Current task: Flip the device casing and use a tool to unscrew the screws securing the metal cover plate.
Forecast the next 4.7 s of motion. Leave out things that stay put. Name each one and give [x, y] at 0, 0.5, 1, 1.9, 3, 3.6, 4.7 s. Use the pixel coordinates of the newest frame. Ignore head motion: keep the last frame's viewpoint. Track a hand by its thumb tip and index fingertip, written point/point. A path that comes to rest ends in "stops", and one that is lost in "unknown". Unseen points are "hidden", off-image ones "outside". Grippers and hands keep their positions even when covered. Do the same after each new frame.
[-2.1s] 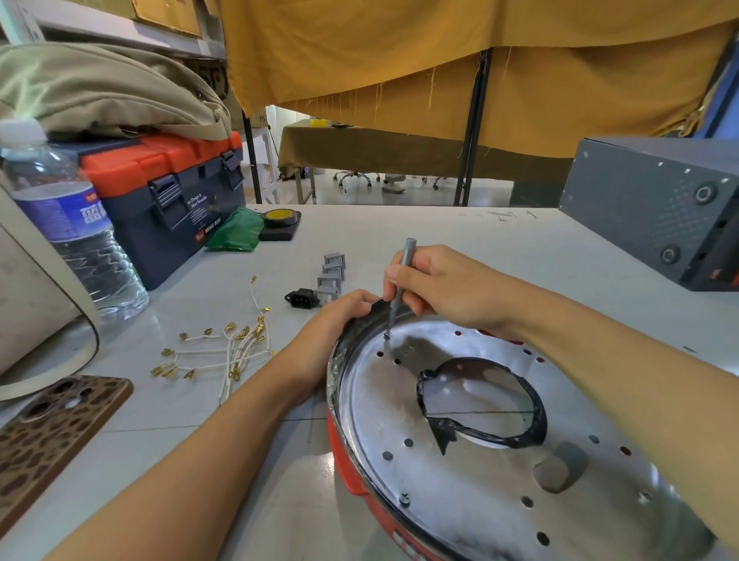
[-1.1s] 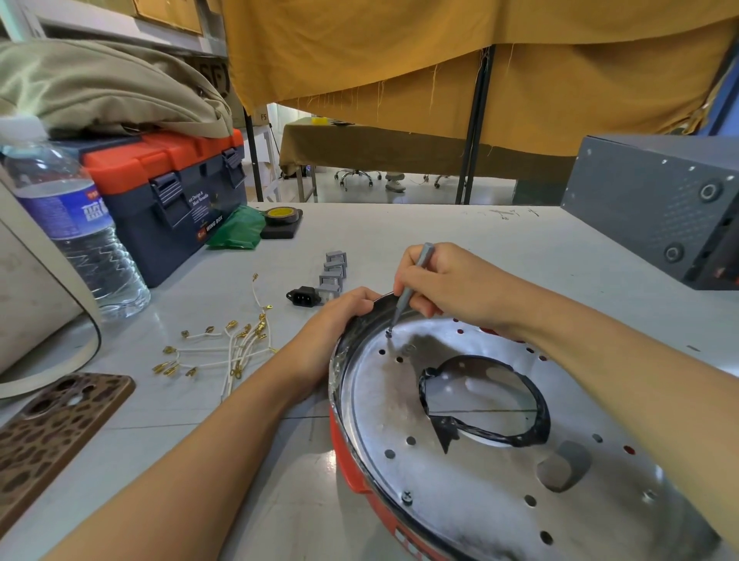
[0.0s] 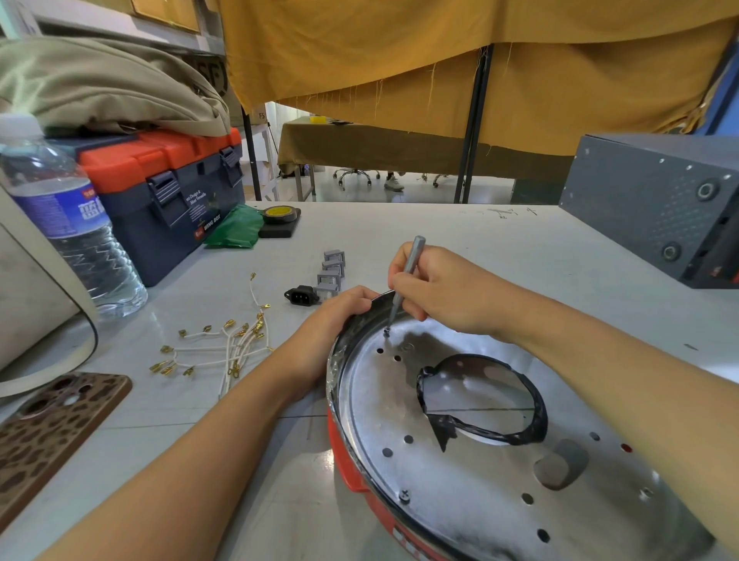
left hand: [370, 304]/[382, 310] [371, 302]/[382, 309] [372, 300]/[383, 308] [362, 305]/[385, 309] [363, 307]/[400, 306] [374, 322]/[397, 325] [384, 322]/[398, 326]
right hand: [391, 272]/[391, 291] [379, 261]/[385, 295] [386, 262]/[388, 295] [397, 272]/[393, 295] [390, 275]/[395, 301] [382, 263]/[393, 302] [400, 276]/[396, 302]

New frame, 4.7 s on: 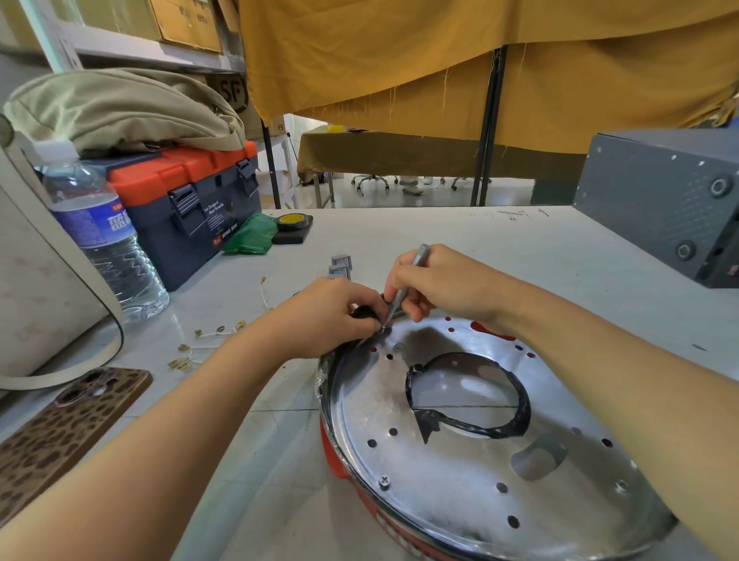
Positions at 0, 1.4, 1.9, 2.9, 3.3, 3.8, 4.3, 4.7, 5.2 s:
round red casing with metal cover plate: [485, 426] [485, 426] [477, 421] [475, 413] [466, 404] stops
slim gray screwdriver: [404, 287] [440, 290] [444, 342] [429, 305] [394, 312] [375, 337] [376, 337] [375, 336] [356, 339]
small silver screw: [382, 331] hidden [278, 378] hidden hidden hidden hidden hidden hidden
small silver screw: [383, 482] [383, 482] [383, 482] [383, 482] [383, 482] [383, 482] [326, 407] [327, 406] [311, 413]
left hand: [380, 321]/[393, 325] [304, 332]/[306, 331] [268, 366]/[289, 364] [336, 338]/[344, 322] [341, 315]/[360, 300] [343, 316]/[363, 296] [343, 316]/[363, 296] [344, 315]/[364, 294] [347, 320]/[367, 300]
right hand: [393, 278]/[389, 302] [400, 294]/[397, 310] [409, 337]/[402, 345] [407, 299]/[393, 309] [358, 305]/[363, 341] [352, 336]/[365, 346] [354, 334]/[364, 346] [348, 329]/[363, 350] [320, 345]/[346, 346]

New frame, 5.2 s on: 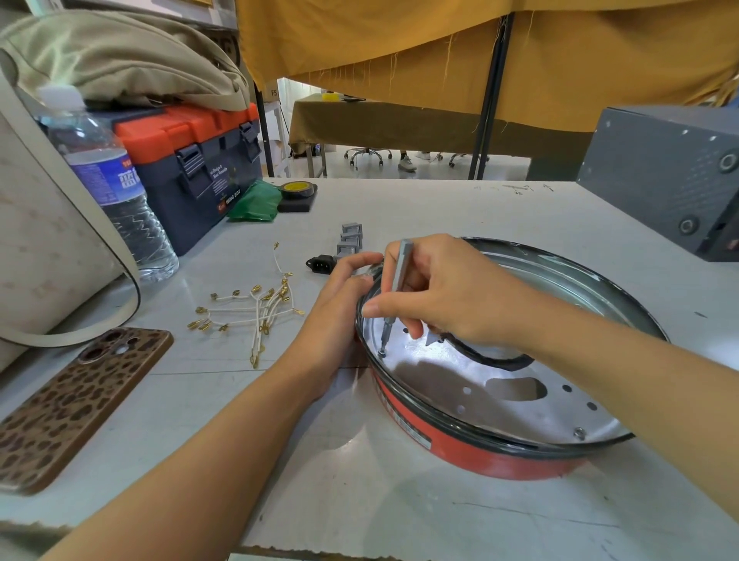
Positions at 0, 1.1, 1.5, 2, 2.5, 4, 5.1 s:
right hand: [358, 301]/[385, 301] [368, 279]/[395, 306] [367, 286]/[385, 311] [360, 283]/[372, 315] [374, 279]/[380, 308] [379, 292]/[384, 302] [376, 287]/[385, 310]

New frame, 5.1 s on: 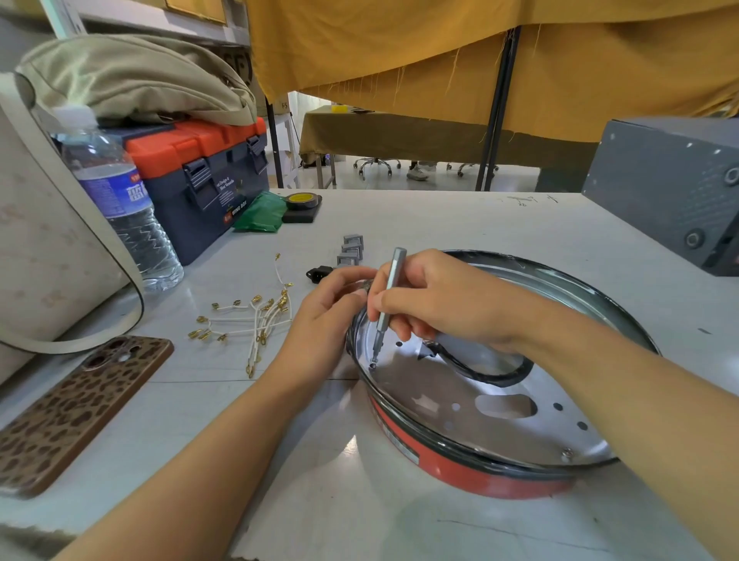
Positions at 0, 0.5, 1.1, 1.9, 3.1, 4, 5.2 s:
slim gray screwdriver: [387, 305] [392, 302] [398, 308] [396, 304] [401, 298] [434, 298] [430, 322]
left hand: [365, 294]/[385, 275] [371, 322]/[387, 334] [373, 340]/[386, 353] [378, 348]/[382, 358] [385, 367]/[393, 361] [305, 315]/[316, 313] [345, 305]/[335, 309]
right hand: [366, 301]/[375, 324] [372, 300]/[376, 320] [358, 286]/[380, 328] [382, 309]/[382, 321] [373, 274]/[389, 305] [406, 300]/[399, 325] [411, 317]/[403, 345]

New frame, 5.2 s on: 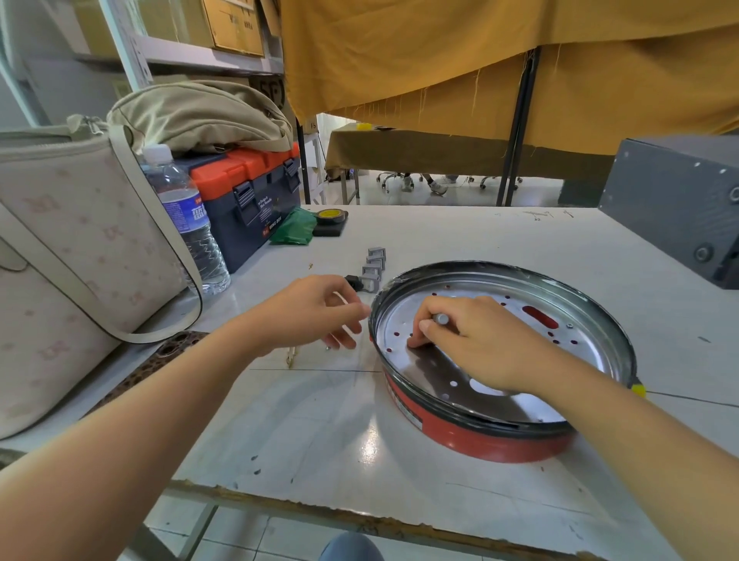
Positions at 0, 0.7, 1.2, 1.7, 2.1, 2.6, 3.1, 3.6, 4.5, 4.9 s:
round red casing with metal cover plate: [499, 356] [476, 354] [475, 354] [480, 355] [486, 358] [496, 362] stops
slim gray screwdriver: [441, 322] [455, 298] [458, 298] [441, 294] [425, 291] [418, 309] [412, 308] [399, 306] stops
small silver screw: [554, 430] [554, 430] [554, 430] [554, 430] [554, 430] [554, 430] [391, 356] stops
left hand: [371, 307]/[362, 311] [374, 287]/[393, 278] [371, 302]/[387, 277] [375, 303]/[380, 286] [391, 289]/[406, 275] [401, 289]/[418, 275] [402, 287]/[420, 273] [404, 286]/[420, 282] [400, 288]/[416, 287] [401, 292]/[420, 291]
right hand: [426, 318]/[419, 341] [439, 295]/[430, 316] [442, 284]/[431, 321] [432, 263]/[419, 310] [406, 297]/[406, 306] [402, 312]/[406, 316] [393, 314]/[402, 320] [377, 307]/[389, 321] [374, 296]/[392, 324] [375, 299]/[386, 327]

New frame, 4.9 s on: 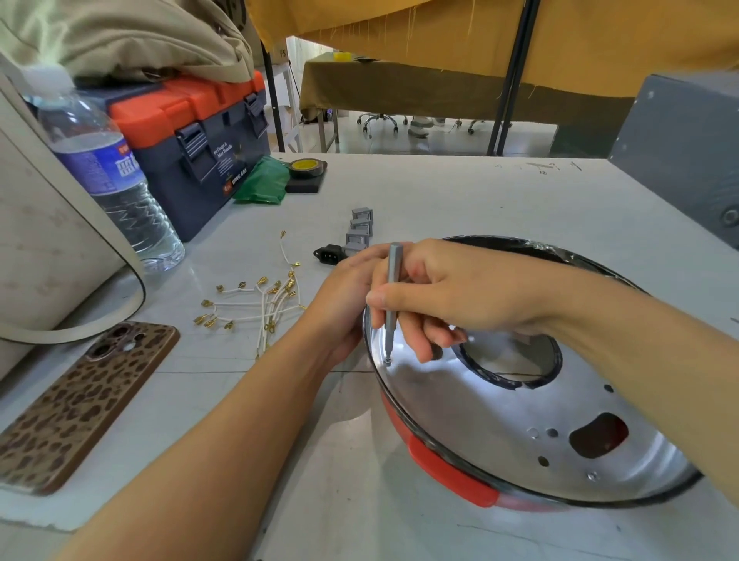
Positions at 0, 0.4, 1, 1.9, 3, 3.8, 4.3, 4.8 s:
slim gray screwdriver: [391, 302] [393, 300] [393, 303] [392, 305] [393, 306] [401, 306] [401, 299] [407, 301]
left hand: [396, 274]/[420, 273] [401, 271]/[421, 261] [395, 271]/[419, 269] [392, 275]/[416, 273] [395, 269]/[422, 248] [395, 267]/[421, 247] [400, 269]/[422, 260] [401, 269]/[420, 252]
right hand: [365, 292]/[380, 328] [364, 272]/[404, 318] [362, 294]/[418, 344] [381, 308]/[398, 326] [372, 293]/[389, 330] [370, 295]/[382, 316] [382, 308]/[389, 309] [370, 279]/[393, 320]

